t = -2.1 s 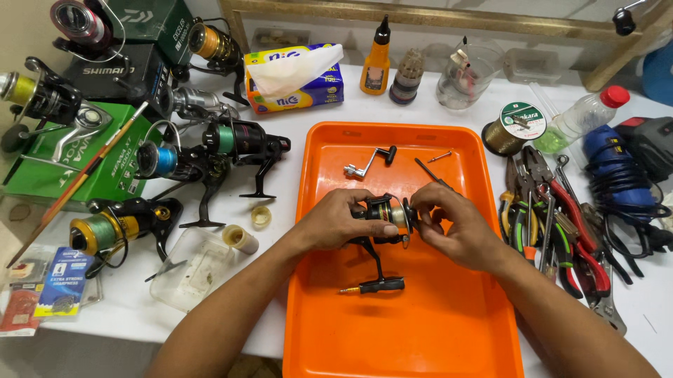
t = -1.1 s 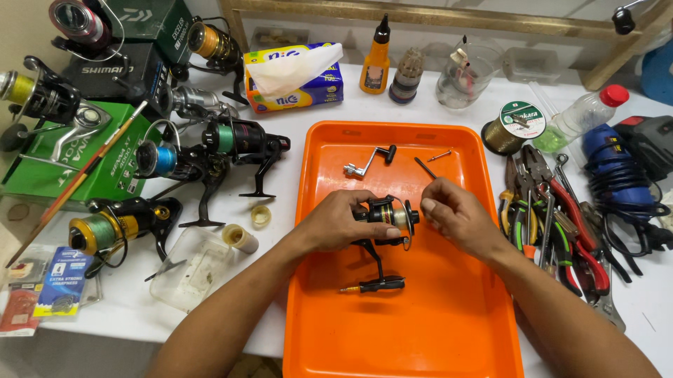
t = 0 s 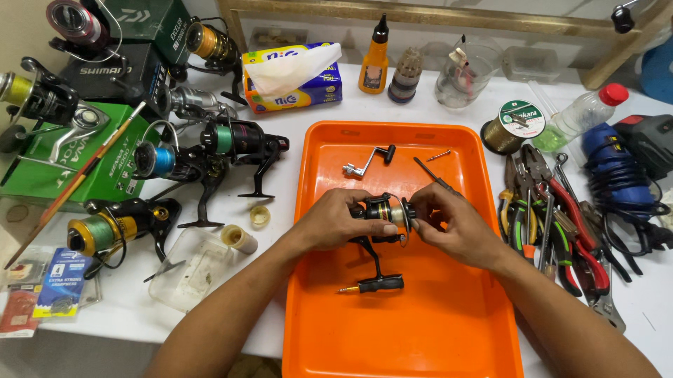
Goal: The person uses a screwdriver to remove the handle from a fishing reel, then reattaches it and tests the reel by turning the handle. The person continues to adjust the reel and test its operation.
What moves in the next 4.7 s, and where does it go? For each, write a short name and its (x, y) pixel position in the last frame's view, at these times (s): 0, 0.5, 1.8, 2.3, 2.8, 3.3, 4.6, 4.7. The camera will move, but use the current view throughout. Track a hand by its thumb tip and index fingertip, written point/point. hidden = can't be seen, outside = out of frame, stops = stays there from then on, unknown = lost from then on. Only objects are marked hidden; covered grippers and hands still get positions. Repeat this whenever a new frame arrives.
left hand: (392, 230)/(383, 216) (393, 233)/(384, 216) (395, 234)/(388, 211) (395, 233)/(388, 213) (387, 230)/(374, 205) (388, 230)/(377, 207) stops
right hand: (413, 221)/(411, 209) (416, 211)/(417, 227) (417, 207)/(416, 225) (419, 218)/(407, 211) (416, 214)/(412, 212) (418, 202)/(414, 218) (414, 215)/(410, 211) (413, 216)/(412, 211)

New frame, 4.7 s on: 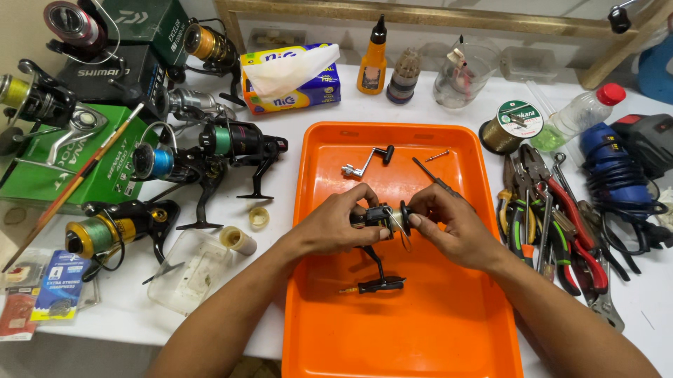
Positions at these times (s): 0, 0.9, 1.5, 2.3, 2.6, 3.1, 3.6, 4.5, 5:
left hand: (384, 234)/(375, 212) (384, 225)/(376, 239) (386, 229)/(384, 222) (388, 228)/(383, 220) (386, 229)/(382, 221) (388, 229)/(383, 220) (385, 229)/(381, 219) (385, 224)/(380, 219) (381, 216)/(373, 225)
right hand: (412, 216)/(411, 211) (426, 232)/(413, 235) (457, 218)/(443, 196) (411, 226)/(406, 210) (413, 215)/(411, 217) (410, 216)/(407, 205) (421, 211)/(413, 198) (454, 189)/(437, 197) (446, 215)/(423, 219)

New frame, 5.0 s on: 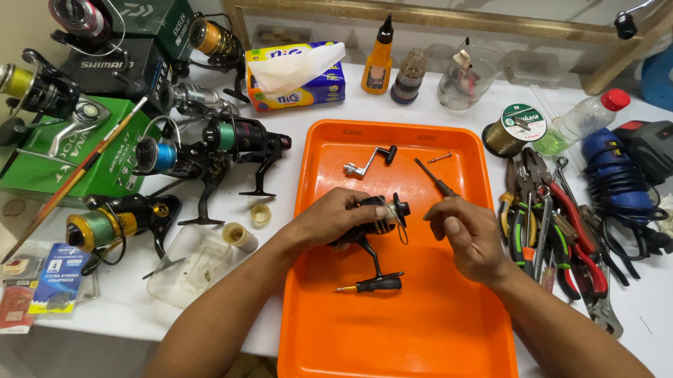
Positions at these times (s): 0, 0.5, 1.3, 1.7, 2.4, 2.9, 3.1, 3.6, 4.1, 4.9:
black and gold spinning reel with pale line: (372, 218) (375, 222) (375, 222) (377, 229) (377, 225) (374, 221) (374, 221) (373, 222) (374, 223) (375, 238)
left hand: (384, 215)/(376, 224) (386, 225)/(381, 222) (388, 228)/(381, 223) (391, 230)/(382, 237) (394, 226)/(390, 227) (386, 217)/(383, 221) (388, 221)/(386, 221) (390, 222)/(384, 221) (389, 221)/(385, 225) (389, 235)/(385, 235)
right hand: (450, 216)/(426, 220) (418, 219)/(408, 195) (414, 225)/(409, 211) (420, 230)/(411, 218) (439, 213)/(433, 195) (440, 210)/(433, 189) (428, 210)/(423, 189) (447, 220)/(427, 215) (454, 223)/(424, 199) (411, 241)/(421, 239)

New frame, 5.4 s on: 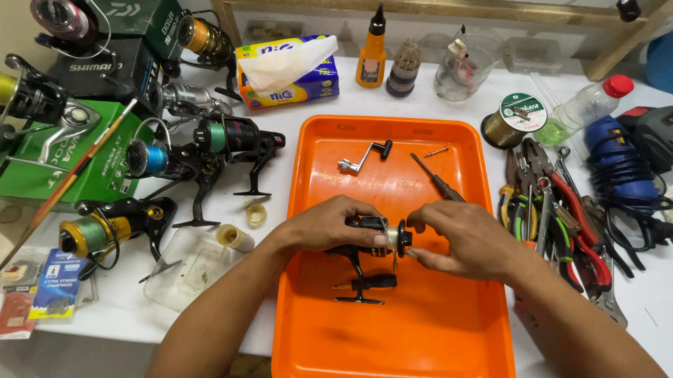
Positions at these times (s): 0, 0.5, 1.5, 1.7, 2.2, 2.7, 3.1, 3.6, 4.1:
left hand: (386, 241)/(386, 233) (384, 246)/(383, 237) (388, 259)/(386, 229) (384, 259)/(379, 234) (387, 258)/(378, 243) (389, 254)/(380, 245) (386, 251)/(370, 242) (388, 244)/(368, 235) (388, 247)/(383, 228)
right hand: (410, 251)/(415, 228) (405, 251)/(418, 248) (402, 250)/(395, 225) (405, 242)/(398, 227) (406, 247)/(397, 231) (411, 242)/(406, 227) (427, 233)/(417, 201) (455, 221)/(442, 209) (415, 244)/(407, 233)

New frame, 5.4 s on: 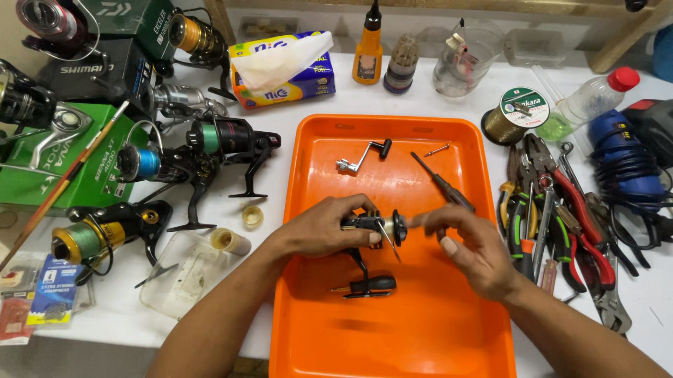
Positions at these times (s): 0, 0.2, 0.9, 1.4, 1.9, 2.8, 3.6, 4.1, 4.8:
black and gold spinning reel with pale line: (369, 230) (369, 230) (372, 236) (374, 246) stops
left hand: (375, 239)/(376, 222) (376, 237)/(376, 224) (378, 246)/(379, 228) (381, 255)/(383, 238) (380, 249)/(381, 248) (377, 236)/(378, 240) (381, 255)/(372, 252) (384, 270)/(383, 236) (384, 271)/(382, 237)
right hand: (442, 239)/(419, 226) (451, 236)/(426, 238) (408, 248)/(405, 223) (411, 259)/(402, 235) (404, 268)/(401, 245) (412, 254)/(412, 258) (407, 261)/(428, 270) (413, 256)/(419, 248) (422, 264)/(407, 252)

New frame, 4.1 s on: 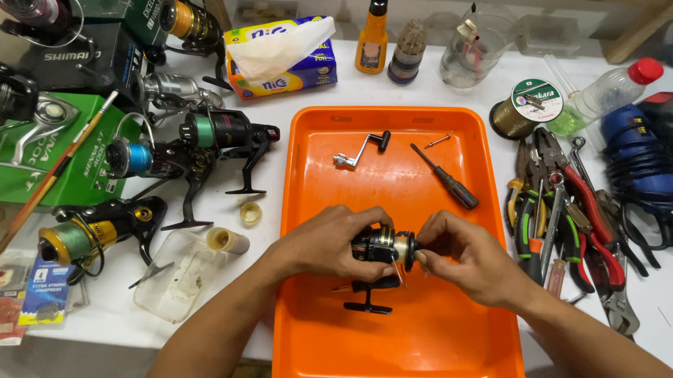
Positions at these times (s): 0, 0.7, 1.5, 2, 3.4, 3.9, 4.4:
black and gold spinning reel with pale line: (380, 249) (377, 247) (380, 247) (368, 229) stops
left hand: (388, 272)/(387, 235) (388, 273)/(386, 237) (385, 272)/(389, 234) (381, 248)/(372, 223) (381, 245)/(375, 223) (378, 250)/(380, 214) (378, 252)/(379, 213)
right hand: (418, 257)/(425, 248) (429, 266)/(413, 254) (413, 260)/(427, 274) (458, 276)/(452, 279) (456, 275)/(448, 243) (479, 215)/(449, 216) (472, 213)/(453, 228)

